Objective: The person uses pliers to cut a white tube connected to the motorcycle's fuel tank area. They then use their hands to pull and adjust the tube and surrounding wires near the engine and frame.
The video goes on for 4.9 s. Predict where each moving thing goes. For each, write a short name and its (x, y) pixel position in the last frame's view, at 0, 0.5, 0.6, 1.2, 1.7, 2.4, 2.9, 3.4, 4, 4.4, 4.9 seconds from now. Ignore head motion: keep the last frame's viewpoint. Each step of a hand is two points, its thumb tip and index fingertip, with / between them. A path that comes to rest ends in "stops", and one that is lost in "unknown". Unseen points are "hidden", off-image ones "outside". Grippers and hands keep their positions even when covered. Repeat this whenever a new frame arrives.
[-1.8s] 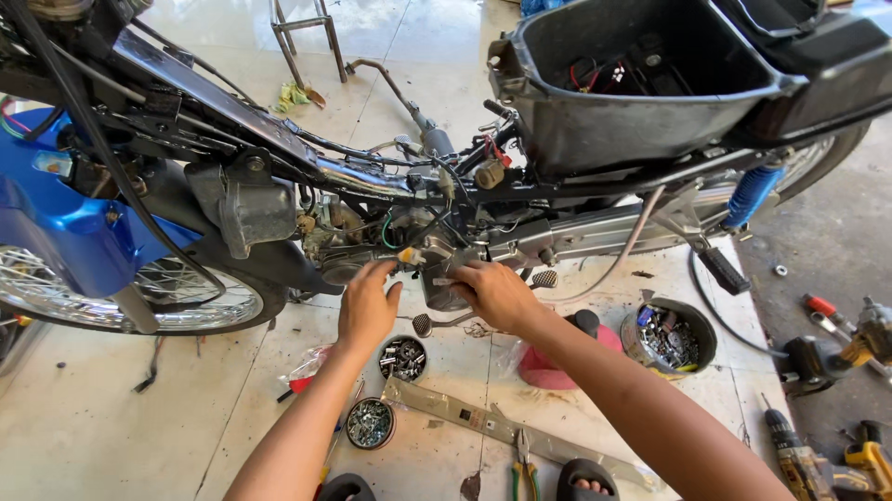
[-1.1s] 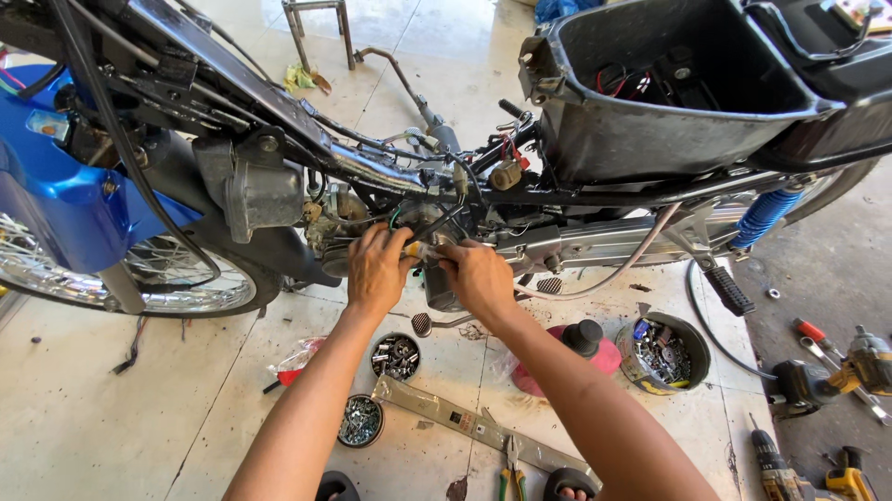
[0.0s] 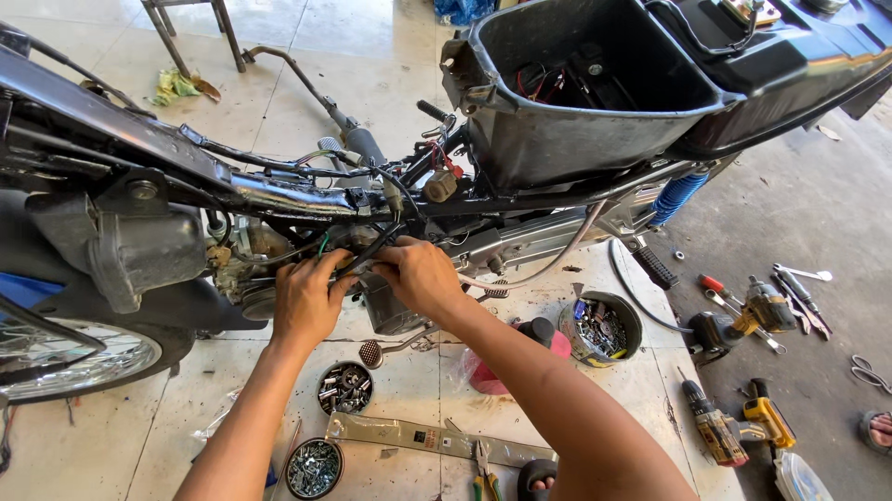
translucent white fuel tube: (527, 280) (519, 288) (515, 294) (443, 245) (416, 249) (418, 252) (419, 250) (428, 251) (425, 249) (452, 286) (519, 298)
left hand: (355, 283)/(349, 258) (356, 281)/(349, 258) (355, 282)/(347, 258) (312, 306)/(308, 298) (317, 299)/(289, 285) (321, 293)/(289, 283) (317, 291)/(282, 280) (336, 304)/(319, 290) (315, 310)/(312, 295) (348, 312)/(344, 296) (358, 293)/(333, 285)
right hand: (379, 275)/(375, 267) (395, 280)/(388, 273) (403, 284)/(385, 272) (335, 305)/(331, 295) (415, 247)/(427, 251) (415, 251)/(427, 249) (412, 253)/(425, 250) (418, 254)/(431, 254) (420, 247)/(423, 259) (414, 283)/(429, 273) (406, 283)/(402, 273)

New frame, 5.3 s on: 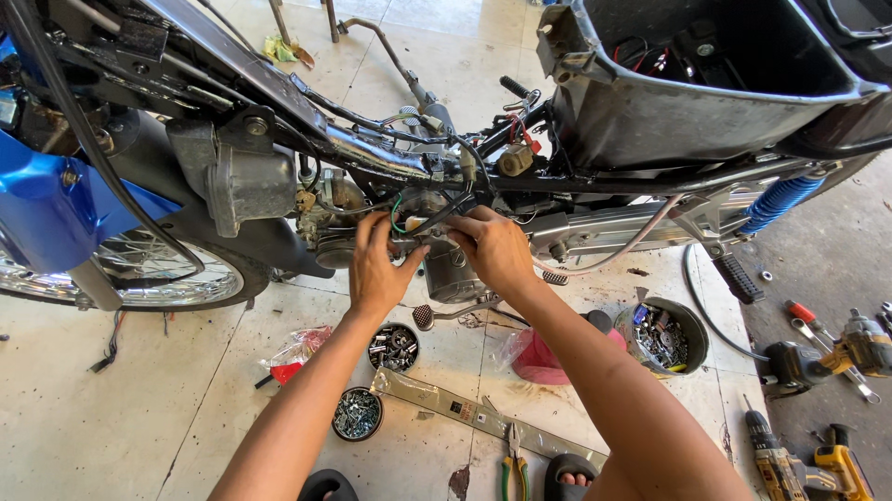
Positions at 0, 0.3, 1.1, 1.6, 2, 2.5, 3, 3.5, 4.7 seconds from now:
translucent white fuel tube: (574, 271) (569, 264) (559, 257) (566, 277) (561, 267) (554, 259) (556, 270) stops
green and yellow pliers: (513, 459) (513, 459) (513, 459) (513, 459) (513, 459) (513, 459) (513, 459) (510, 463) (455, 270)
left hand: (425, 255)/(396, 226) (422, 238)/(411, 223) (426, 234)/(413, 220) (420, 235)/(414, 227) (422, 232)/(415, 224) (420, 231)/(416, 224) (423, 241)/(392, 220) (427, 239)/(435, 215) (427, 239)/(430, 224)
right hand: (452, 241)/(448, 232) (447, 239)/(444, 230) (440, 235)/(445, 235) (444, 246)/(441, 234) (436, 239)/(435, 231) (430, 234)/(430, 227) (461, 306)/(461, 306) outside/(516, 494) (447, 330)/(442, 305)

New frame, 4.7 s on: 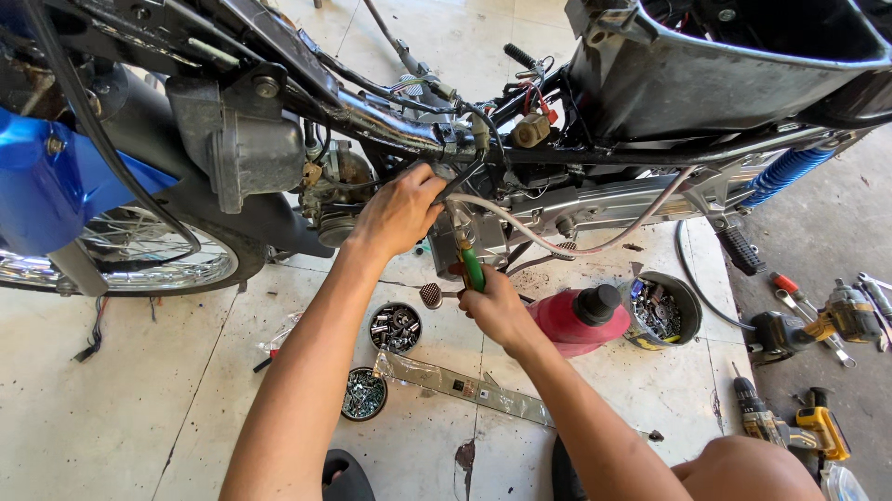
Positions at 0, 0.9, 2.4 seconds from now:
right hand: (462, 308)/(454, 284) (469, 291)/(463, 273) (479, 294)/(468, 286)

